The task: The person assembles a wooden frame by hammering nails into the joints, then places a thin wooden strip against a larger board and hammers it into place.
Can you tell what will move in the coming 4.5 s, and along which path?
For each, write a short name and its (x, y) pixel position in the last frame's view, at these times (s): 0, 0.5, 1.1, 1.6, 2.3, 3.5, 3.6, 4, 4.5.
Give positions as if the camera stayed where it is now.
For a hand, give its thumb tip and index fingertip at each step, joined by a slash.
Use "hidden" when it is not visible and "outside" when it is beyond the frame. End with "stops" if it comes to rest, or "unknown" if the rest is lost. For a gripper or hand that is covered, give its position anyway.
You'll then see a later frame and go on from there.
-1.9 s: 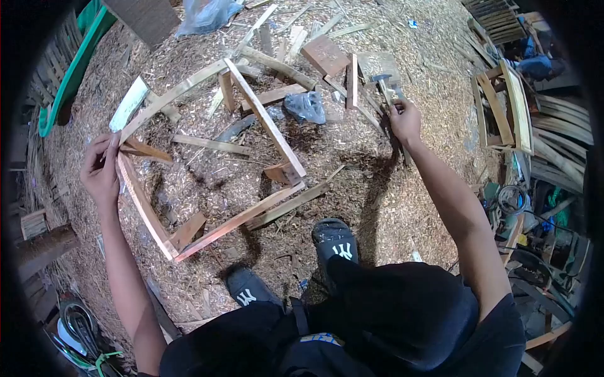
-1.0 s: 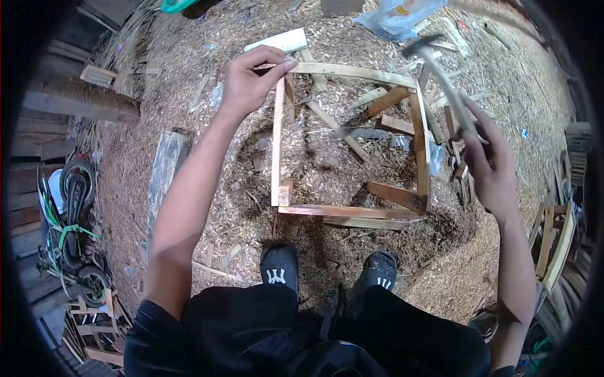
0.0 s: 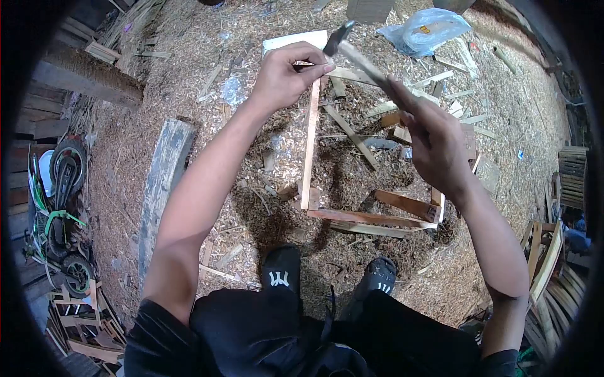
hammer with wooden handle: (377, 77) (376, 81) (379, 91) (376, 86) (376, 84) (385, 74) (392, 70) (375, 83) (373, 89)

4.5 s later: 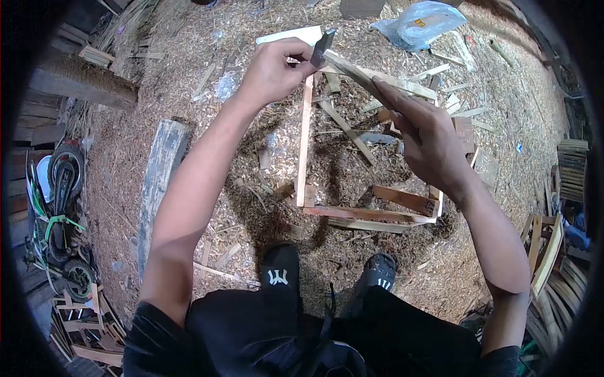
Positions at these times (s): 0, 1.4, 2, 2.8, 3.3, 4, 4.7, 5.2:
hammer with wooden handle: (366, 83) (377, 90) (378, 67) (368, 73) (379, 74) (379, 88) (378, 88) (380, 79)
right hand: (398, 116)/(375, 76) (396, 119)/(383, 85) (401, 102)/(382, 59) (397, 105)/(372, 71) (400, 103)/(384, 67) (401, 117)/(388, 83) (400, 118)/(387, 82) (404, 112)/(387, 75)

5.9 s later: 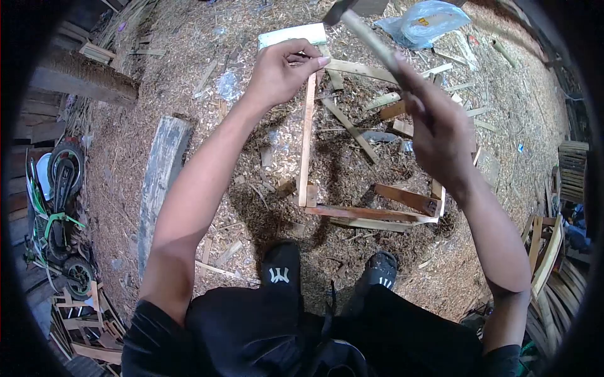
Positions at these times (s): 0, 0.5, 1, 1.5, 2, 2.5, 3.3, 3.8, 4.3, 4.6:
hammer with wooden handle: (389, 60) (399, 54) (375, 71) (373, 76) (382, 74) (374, 74) (369, 76) (399, 56) (388, 64) (376, 65)
right hand: (406, 97)/(391, 58) (416, 89)/(397, 51) (401, 110)/(377, 74) (400, 111)/(379, 76) (413, 109)/(391, 69) (403, 108)/(380, 67) (400, 109)/(373, 74) (413, 91)/(404, 47) (405, 97)/(387, 55) (405, 105)/(386, 62)

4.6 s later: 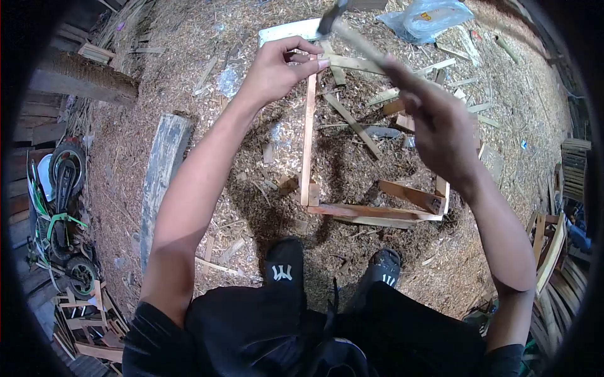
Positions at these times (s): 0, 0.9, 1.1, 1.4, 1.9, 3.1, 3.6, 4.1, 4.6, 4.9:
hammer with wooden handle: (379, 59) (392, 53) (391, 54) (393, 54) (398, 58) (462, 113) (496, 118) (473, 121) (470, 150) (444, 164)
four-legged wooden frame: (377, 141) (377, 141) (377, 141) (377, 141) (377, 143) (377, 141) (396, 120) (395, 86) (393, 100) (383, 127)
left hand: (326, 65)/(317, 57) (323, 67)/(312, 56) (320, 68)/(308, 51) (320, 68)/(304, 43) (320, 69)/(305, 44) (330, 56)/(320, 68) (333, 36)/(333, 27) (333, 96)/(328, 62) (340, 125)/(322, 79) (331, 167)/(315, 130)
right hand: (409, 100)/(390, 56) (403, 90)/(377, 54) (414, 94)/(394, 48) (407, 97)/(388, 54) (415, 89)/(402, 43) (447, 100)/(444, 109) (490, 90)/(473, 94) (457, 107)/(453, 111) (453, 137)/(450, 136) (427, 183)/(427, 169)

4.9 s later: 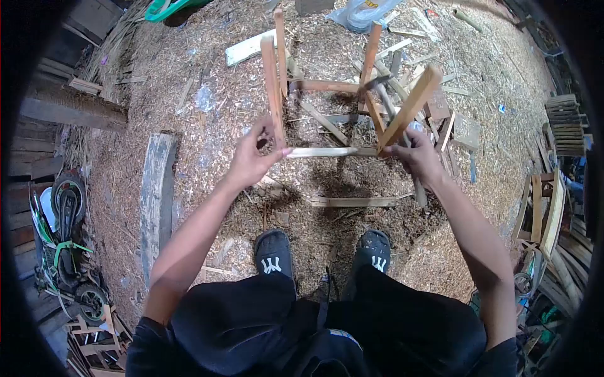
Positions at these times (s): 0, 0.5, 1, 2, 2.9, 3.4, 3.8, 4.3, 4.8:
hammer with wooden handle: (400, 130) (387, 159) (420, 145) stops
four-legged wooden frame: (335, 108) (330, 123) (330, 124) (328, 126) (328, 127) (328, 118) (334, 77) (315, 77) (327, 88)
left hand: (291, 151)/(274, 123) (291, 176)/(291, 167) (271, 128)/(267, 110) (292, 92)/(286, 88) (291, 100)/(285, 90) (285, 101)/(277, 95) (273, 87)/(275, 102) (250, 99)/(253, 113) (264, 87)/(270, 102)
right hand: (387, 151)/(387, 140) (372, 171)/(376, 161) (419, 136)/(427, 119) (370, 85)/(371, 80) (367, 144)/(369, 126) (379, 128)/(379, 108) (422, 58)/(399, 69) (402, 3)/(394, 30) (395, 48)/(385, 61)

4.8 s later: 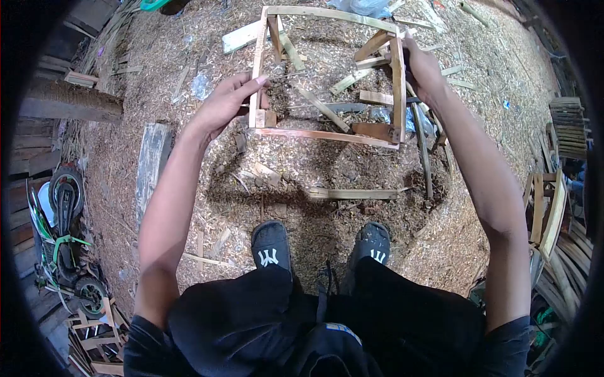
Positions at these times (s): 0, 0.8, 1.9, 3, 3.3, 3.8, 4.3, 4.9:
thin bamboo strip: (323, 108) (321, 106) (419, 72) (325, 109) (320, 110) (323, 114) (327, 127) (334, 119)
left hand: (261, 73)/(267, 89) (262, 75)/(270, 84) (253, 70)/(268, 81) (249, 94)/(253, 91) (244, 100)/(253, 97) (251, 104)/(255, 100) (263, 119)/(261, 112) (261, 123)/(261, 111)
right hand: (401, 36)/(389, 49) (338, 125)/(341, 126) (452, 104)/(445, 96) (402, 117)/(393, 116) (400, 119)/(392, 118) (395, 120)/(390, 119) (397, 122)/(394, 122) (410, 118)/(402, 119)

